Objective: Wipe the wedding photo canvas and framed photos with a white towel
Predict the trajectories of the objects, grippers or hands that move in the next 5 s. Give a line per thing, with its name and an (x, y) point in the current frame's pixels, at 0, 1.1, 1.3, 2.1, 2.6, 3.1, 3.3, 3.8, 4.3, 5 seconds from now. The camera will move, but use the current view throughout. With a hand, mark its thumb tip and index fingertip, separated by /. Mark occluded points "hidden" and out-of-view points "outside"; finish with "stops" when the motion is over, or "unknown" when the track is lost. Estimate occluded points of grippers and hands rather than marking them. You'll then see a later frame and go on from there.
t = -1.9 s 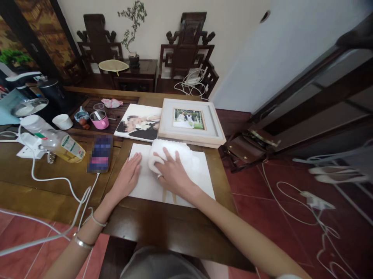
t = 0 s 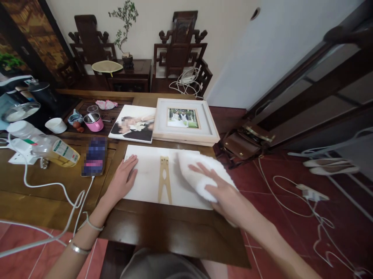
white towel: (204, 174) (193, 163) (206, 202) (203, 186) (190, 159) (180, 186) (177, 159) (173, 198) (170, 158) (174, 159)
right hand: (214, 196)/(202, 201) (192, 187)/(183, 188) (210, 234)/(198, 237) (204, 217)/(191, 216) (180, 175)/(172, 172) (172, 223)/(164, 221) (167, 177)/(160, 174) (159, 231)/(151, 222) (159, 182)/(153, 176) (160, 171)/(155, 167)

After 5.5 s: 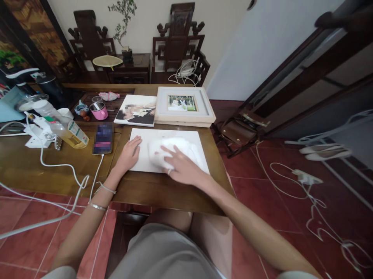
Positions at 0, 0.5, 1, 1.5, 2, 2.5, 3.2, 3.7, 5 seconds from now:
white towel: (172, 153) (172, 166) (167, 138) (163, 149) (160, 169) (149, 132) (197, 166) (194, 145) (173, 136)
left hand: (139, 147)/(144, 141) (139, 147)/(143, 141) (139, 148)/(144, 141) (138, 148)/(144, 141) (133, 140)/(137, 134) (139, 148)/(145, 142) (139, 148)/(144, 141) (139, 147)/(143, 140) (138, 144)/(141, 138)
right hand: (167, 168)/(160, 167) (163, 185)/(155, 183) (159, 155)/(154, 152) (158, 166)/(152, 164) (152, 195)/(143, 190) (140, 138)/(139, 140) (202, 189)/(198, 196) (194, 164)/(180, 164) (167, 151)/(156, 146)

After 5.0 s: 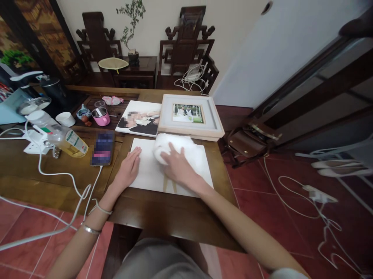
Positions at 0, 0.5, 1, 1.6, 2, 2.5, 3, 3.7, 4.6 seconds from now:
white towel: (178, 150) (179, 176) (155, 143) (206, 195) (185, 153) (183, 162) (174, 181) (215, 170) (262, 205)
dark wedding canvas with white back and stand: (169, 168) (169, 166) (169, 169) (169, 165) (169, 167) (168, 166) (170, 166) (171, 167) (229, 149)
left hand: (139, 157)/(143, 150) (142, 161)/(146, 152) (141, 162)/(146, 153) (142, 162)/(146, 153) (142, 162)/(146, 153) (142, 162)/(146, 153) (138, 159)/(141, 149) (137, 160)/(131, 149) (135, 194)/(131, 178)
right hand: (170, 167)/(159, 160) (179, 202)/(162, 195) (153, 156)/(143, 153) (223, 226)/(199, 221) (180, 173)/(167, 166) (185, 183)/(170, 178) (186, 206)/(167, 206) (215, 192)/(195, 177) (224, 172)/(238, 156)

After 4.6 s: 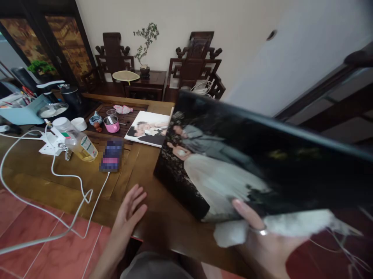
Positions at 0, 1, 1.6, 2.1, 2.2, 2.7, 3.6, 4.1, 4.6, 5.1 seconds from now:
white towel: (274, 227) (216, 192) (211, 206) stops
dark wedding canvas with white back and stand: (239, 167) (142, 199) (134, 195) (131, 182) (130, 176) (132, 143) (143, 142) (145, 142) (146, 140) (149, 141)
white wedding canvas with couple close-up: (149, 128) (149, 128) (147, 128) (145, 126) (145, 123) (144, 116) (147, 123) (148, 125) (149, 125) (151, 124)
left hand: (143, 203)/(138, 186) (117, 235)/(117, 218) (119, 226)/(109, 212) (119, 208)/(110, 194) (120, 200)/(111, 187) (128, 159)/(123, 157) (144, 141)/(142, 142) (146, 135)/(145, 137) stops
right hand: (234, 189)/(248, 174) (215, 213)/(208, 215) (152, 147)/(150, 135) (151, 140)/(148, 132) (151, 137)/(148, 130) (151, 122)/(149, 119) (150, 136)/(147, 129) (152, 143)/(147, 135) (154, 141)/(150, 134) (220, 137)/(222, 141)

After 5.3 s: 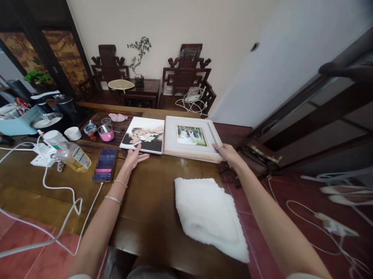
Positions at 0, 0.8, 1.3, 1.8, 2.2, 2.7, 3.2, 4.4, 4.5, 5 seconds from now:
white towel: (210, 213) (210, 213) (210, 213) (210, 213) (210, 213) (210, 213) (222, 212) (269, 226) (260, 223) (254, 221)
white framed garden wedding photo: (191, 136) (192, 137) (191, 136) (192, 135) (213, 126) (159, 167) (152, 193) (158, 199) (162, 199) (174, 198)
left hand: (142, 142)/(139, 144) (144, 143)/(140, 150) (164, 144)/(158, 152) unknown
right hand: (212, 145)/(213, 148) (214, 144)/(217, 143) (215, 144)/(217, 146) (216, 144)/(218, 145) (250, 148)/(247, 147) (241, 206)/(241, 192) (225, 211)/(228, 211) (296, 244)/(316, 244) (286, 236)/(299, 233) (259, 231)/(268, 225)

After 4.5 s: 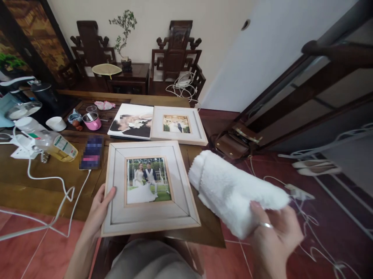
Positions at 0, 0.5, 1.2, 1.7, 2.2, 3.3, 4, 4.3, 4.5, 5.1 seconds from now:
white towel: (233, 192) (228, 191) (263, 157) (192, 162) (193, 162) (188, 145) (190, 150) (190, 171) (190, 196) (185, 184)
white framed garden wedding photo: (148, 181) (159, 179) (159, 177) (160, 175) (160, 173) (160, 166) stops
left hand: (118, 187)/(117, 184) (132, 179)/(129, 178) (133, 176)/(132, 176) (132, 174)/(128, 157) (132, 173)/(144, 161) (134, 164)/(143, 155) stops
right hand: (250, 199)/(261, 196) (229, 198)/(238, 192) (257, 168)/(277, 189) (198, 182)/(185, 180) (192, 183)/(176, 176) (184, 160)/(171, 151) (186, 167)/(173, 155) (185, 191)/(170, 182) (189, 223)/(168, 212) (176, 207)/(161, 197)

